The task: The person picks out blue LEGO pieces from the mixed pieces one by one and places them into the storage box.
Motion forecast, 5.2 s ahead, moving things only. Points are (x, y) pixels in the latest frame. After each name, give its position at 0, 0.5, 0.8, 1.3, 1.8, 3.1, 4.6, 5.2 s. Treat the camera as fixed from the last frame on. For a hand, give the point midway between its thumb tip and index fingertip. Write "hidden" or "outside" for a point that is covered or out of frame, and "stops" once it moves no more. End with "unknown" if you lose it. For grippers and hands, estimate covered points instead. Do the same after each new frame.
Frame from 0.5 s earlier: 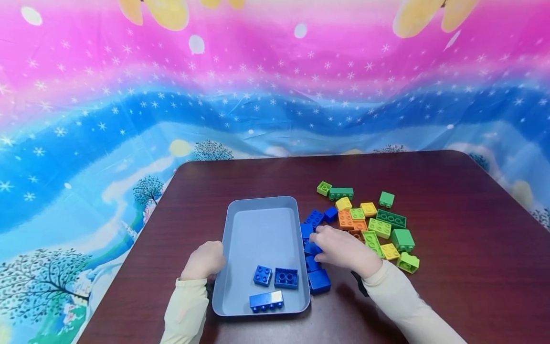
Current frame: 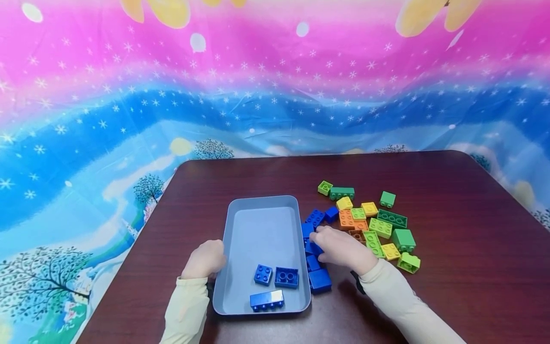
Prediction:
blue square LEGO brick: (314, 247) (313, 247) (313, 247) (313, 245) (313, 243) (302, 239) (280, 246) (275, 249)
right hand: (319, 254) (318, 253) (318, 251) (321, 249) (319, 246) (307, 241) (285, 249) (279, 252)

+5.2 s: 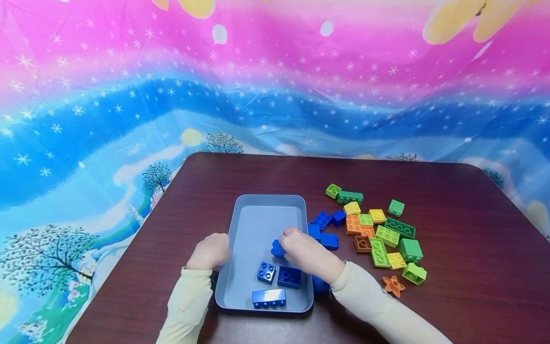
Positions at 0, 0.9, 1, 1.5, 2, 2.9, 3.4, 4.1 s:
right hand: (284, 251) (276, 255) (277, 255) (279, 256) (280, 257) (291, 254) (298, 255) (309, 262)

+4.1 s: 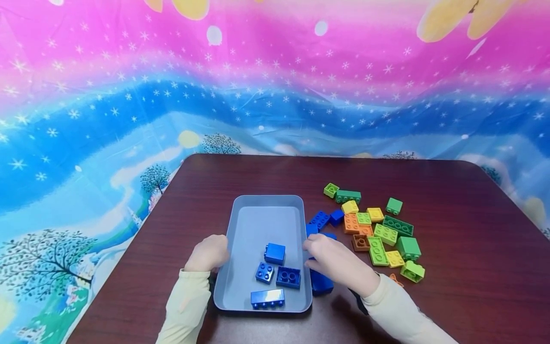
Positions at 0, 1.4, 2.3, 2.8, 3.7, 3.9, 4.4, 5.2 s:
blue square LEGO brick: (322, 283) (321, 282) (319, 285) (321, 285) (325, 274) (325, 271) (327, 264) (313, 245)
right hand: (307, 262) (319, 280) (322, 286) (327, 284) (334, 274) (336, 271) (334, 267) (317, 247)

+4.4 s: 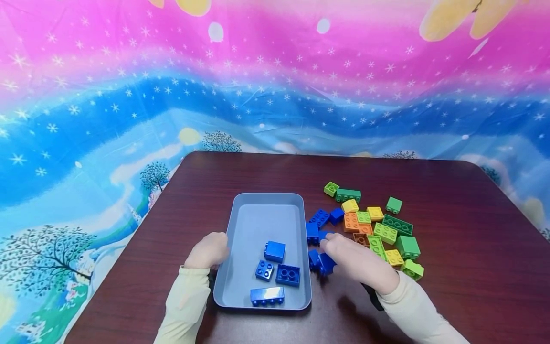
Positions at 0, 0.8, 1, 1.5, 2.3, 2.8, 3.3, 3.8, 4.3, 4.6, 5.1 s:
blue square LEGO brick: (327, 263) (313, 243) (311, 241) (305, 236) (295, 232) (288, 231) (284, 231) (282, 231) stops
right hand: (334, 266) (317, 245) (315, 243) (310, 238) (299, 234) (292, 235) (287, 235) (285, 233) (283, 232) stops

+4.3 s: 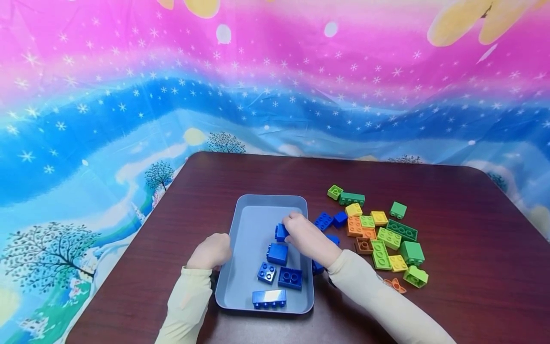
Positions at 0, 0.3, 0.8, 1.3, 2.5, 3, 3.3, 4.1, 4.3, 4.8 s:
right hand: (286, 235) (285, 235) (283, 237) (283, 239) (285, 239) (292, 238) (297, 241) (310, 241) (313, 243) (315, 255)

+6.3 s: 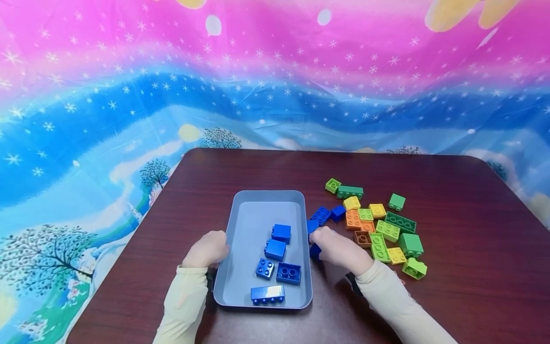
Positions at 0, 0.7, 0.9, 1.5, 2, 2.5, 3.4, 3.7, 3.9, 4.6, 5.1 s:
small blue LEGO brick: (316, 251) (318, 245) (319, 241) (317, 228) (309, 215) (301, 210) (288, 210) (285, 212) (284, 214) (280, 216) (279, 220)
right hand: (320, 252) (322, 244) (322, 241) (320, 227) (310, 215) (303, 209) (289, 211) (286, 213) (284, 215) (281, 217) (280, 219)

